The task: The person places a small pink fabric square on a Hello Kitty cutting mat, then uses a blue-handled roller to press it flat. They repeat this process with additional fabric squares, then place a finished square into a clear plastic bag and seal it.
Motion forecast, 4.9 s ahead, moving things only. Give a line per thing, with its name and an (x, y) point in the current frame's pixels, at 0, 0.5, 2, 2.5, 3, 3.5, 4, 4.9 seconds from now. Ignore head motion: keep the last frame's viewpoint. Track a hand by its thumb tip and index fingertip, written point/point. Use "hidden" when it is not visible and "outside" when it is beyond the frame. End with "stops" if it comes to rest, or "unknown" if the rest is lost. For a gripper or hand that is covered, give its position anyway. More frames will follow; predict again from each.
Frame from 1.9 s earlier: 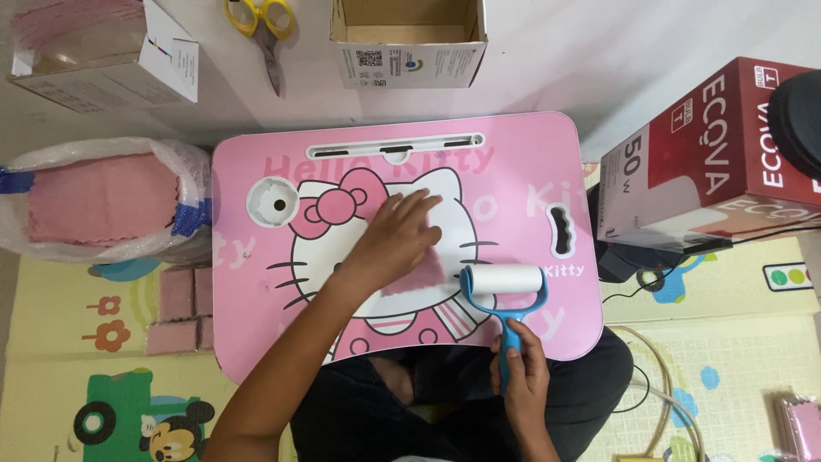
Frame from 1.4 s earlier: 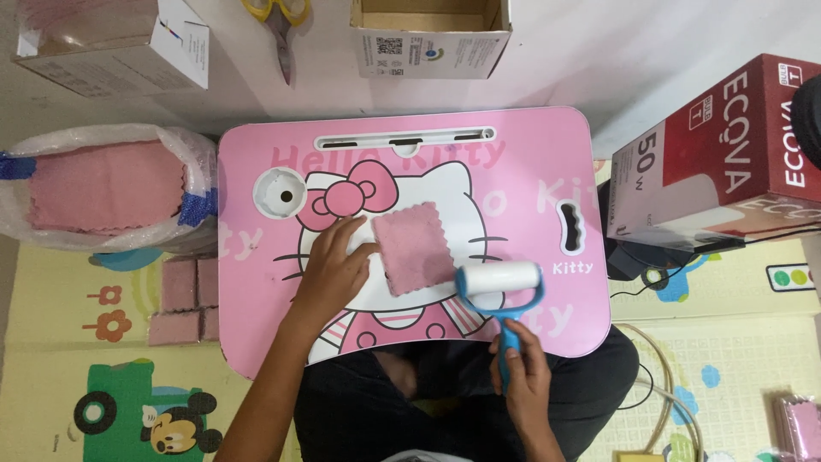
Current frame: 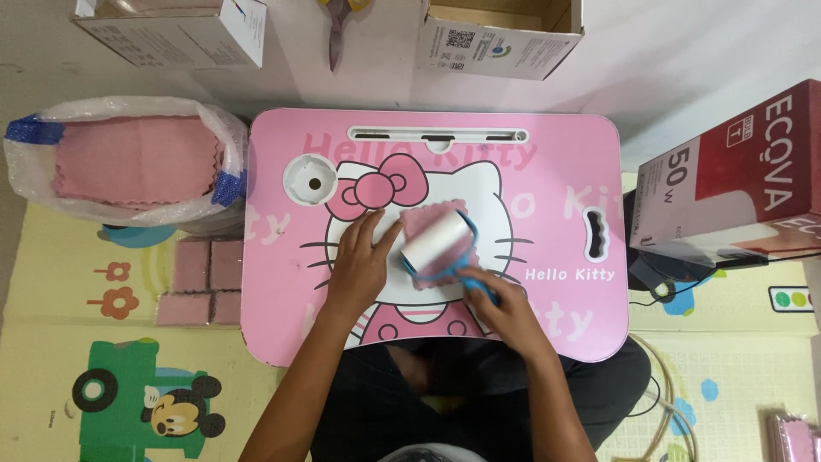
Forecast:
blue-handled lint roller: (444, 253) (467, 286) (462, 220) (480, 285) (419, 234) (486, 254) (449, 243) (454, 276)
left hand: (378, 247)/(401, 223) (368, 246)/(402, 225) (386, 251)/(411, 230) (383, 250)/(408, 230) (370, 244)/(383, 207) (391, 255)/(416, 231) stops
right hand: (472, 289)/(457, 271) (496, 330)/(480, 310) (472, 265)/(466, 236) (510, 333)/(496, 305) (461, 242)/(438, 237) (531, 272)/(509, 267) (488, 259)/(467, 251) (498, 284)/(480, 283)

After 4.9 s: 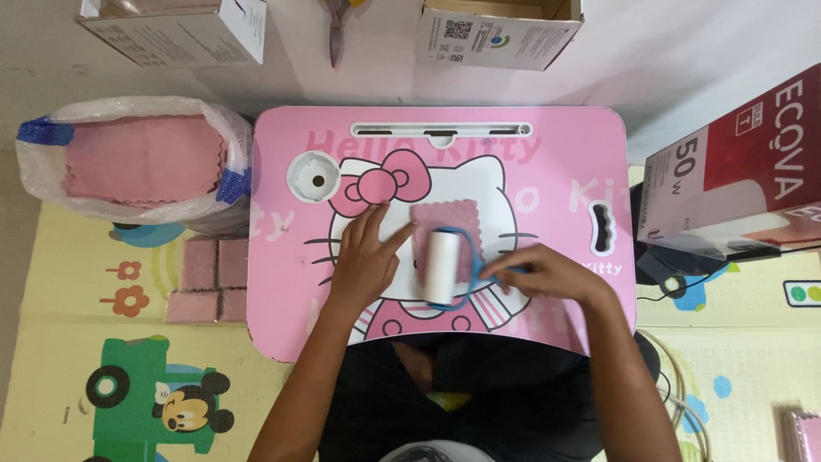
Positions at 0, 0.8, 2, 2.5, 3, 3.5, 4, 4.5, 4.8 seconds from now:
blue-handled lint roller: (455, 269) (469, 226) (430, 218) (468, 309) (674, 78) outside outside (525, 8) (525, 8)
left hand: (388, 248)/(414, 225) (384, 251)/(415, 226) (369, 240)/(384, 204) (413, 262)/(415, 231) (416, 266)/(419, 234) (415, 267)/(420, 237) (413, 264)/(418, 235) (408, 248)/(408, 212) (421, 231)/(413, 203)
right hand: (499, 278)/(481, 277) (478, 265)/(470, 240) (448, 254)/(434, 234) (489, 357)/(474, 330) (616, 213)/(683, 161) outside/(577, 6) outside/(491, 33) (469, 265)/(464, 253) (482, 236)/(487, 203)

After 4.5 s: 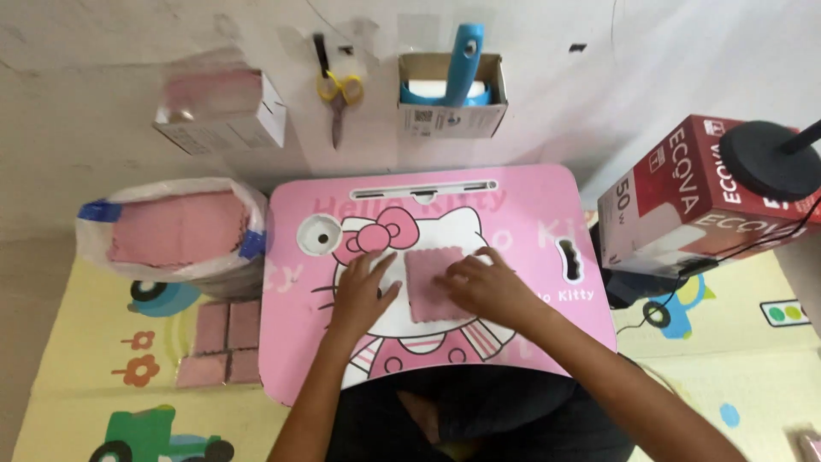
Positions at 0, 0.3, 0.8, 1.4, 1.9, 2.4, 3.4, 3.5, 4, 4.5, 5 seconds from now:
blue-handled lint roller: (452, 87) (452, 87) (452, 87) (452, 87) (452, 87) (452, 87) (452, 87) (452, 87) (452, 87) (415, 82) (425, 72)
left hand: (398, 286)/(396, 254) (408, 270)/(400, 248) (408, 262)/(408, 257) (409, 276)/(414, 266) (408, 302)/(413, 298) (408, 311)/(411, 310) (392, 275)/(405, 265) (391, 276)/(405, 265) (394, 284)/(408, 266) (387, 284)/(402, 263) (387, 283)/(402, 264)
right hand: (450, 293)/(444, 283) (461, 272)/(462, 243) (455, 259)/(454, 243) (456, 280)/(458, 271) (461, 300)/(462, 297) (465, 308)/(461, 307) (431, 340)/(420, 318) (429, 342)/(419, 319) (455, 220)/(433, 208) (452, 44)/(452, 89) (456, 61)/(460, 60)

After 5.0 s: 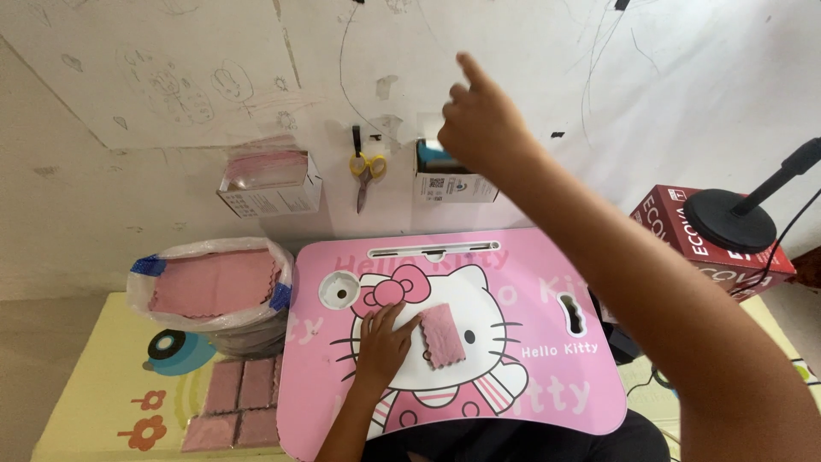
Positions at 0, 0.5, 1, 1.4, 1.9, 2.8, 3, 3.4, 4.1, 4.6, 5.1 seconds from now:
blue-handled lint roller: (445, 151) (525, 186) (452, 325) (474, 358) (442, 319) (459, 327) (443, 320) (467, 347) (451, 308) (461, 334) (461, 323)
right hand: (470, 143)/(473, 143) (557, 236)/(586, 239) (481, 351)/(465, 339) (504, 388)/(489, 371) (475, 325)/(459, 322) (494, 335)/(477, 330) (474, 328)/(460, 324) (493, 367)/(482, 359) (467, 339)/(460, 319) (491, 358)/(477, 339) (501, 332)/(483, 326)

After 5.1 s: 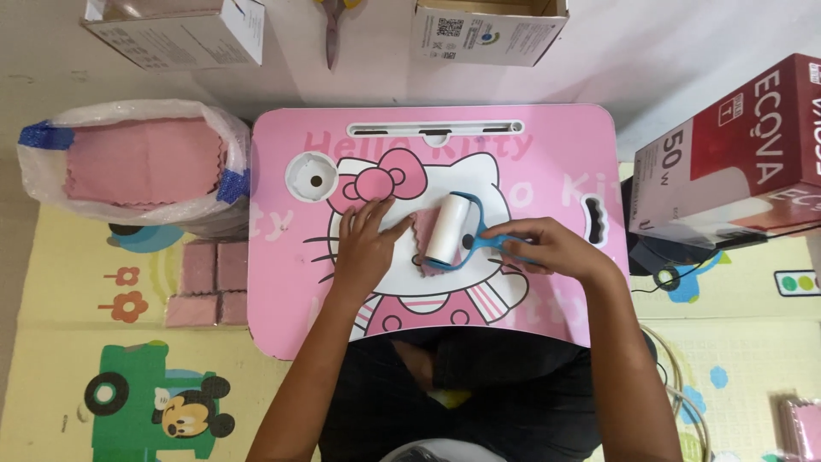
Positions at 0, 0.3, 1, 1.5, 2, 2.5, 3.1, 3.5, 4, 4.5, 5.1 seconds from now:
small pink fabric square: (430, 239) (430, 239) (430, 239) (430, 239) (447, 244) (441, 249) stops
blue-handled lint roller: (460, 234) (436, 226) (462, 252) (465, 262) (510, 287) (535, 273) (523, 275) (459, 269) (448, 255) (434, 247) (465, 257)
left hand: (391, 233)/(412, 220) (390, 233)/(410, 222) (384, 234)/(413, 218) (387, 234)/(413, 218) (421, 246)/(454, 222) (433, 233)/(446, 226) (407, 238)/(423, 233) (388, 242)/(412, 220) (390, 245)/(414, 221) (382, 238)/(400, 211) (394, 248)/(416, 226)
right hand: (510, 250)/(488, 240) (481, 241)/(458, 230) (480, 292)/(472, 266) (481, 303)/(473, 277) (530, 341)/(525, 311) (549, 319)/(545, 295) (541, 325)/(536, 300) (481, 313)/(470, 291) (472, 302)/(462, 277) (475, 272)/(453, 254) (508, 289)/(487, 269)

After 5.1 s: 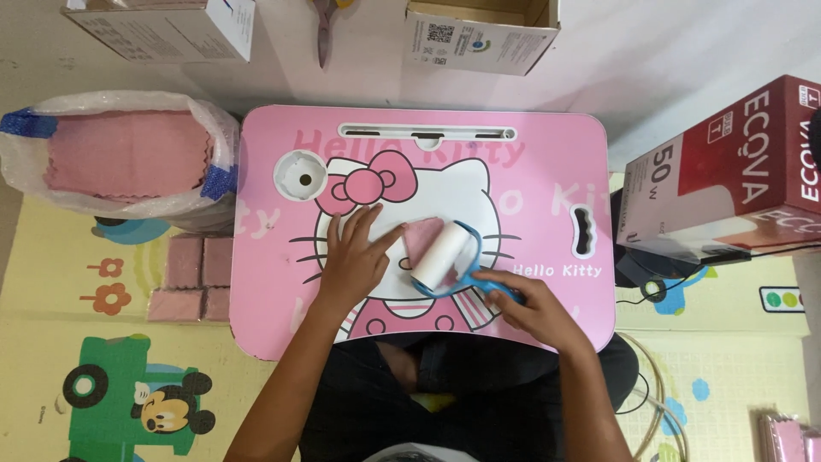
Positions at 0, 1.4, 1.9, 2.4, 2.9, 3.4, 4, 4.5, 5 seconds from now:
blue-handled lint roller: (452, 262) outside outside outside stops
small clear plastic bag: hidden hidden hidden hidden outside outside (301, 130) (419, 247) (425, 270)
left hand: (381, 249)/(404, 229) (388, 255)/(409, 228) (385, 253)/(409, 229) (310, 186)/(310, 182) outside outside (352, 205)/(352, 203) (447, 306)/(455, 296) (405, 263)/(377, 220)
right hand: (492, 296)/(472, 275) (574, 106)/(603, 65) (483, 11)/(453, 10) (432, 300)/(424, 278) (471, 281)/(488, 249) (472, 278)/(485, 249) (459, 299)/(459, 274) (438, 239)/(435, 216) (449, 275)/(454, 248)

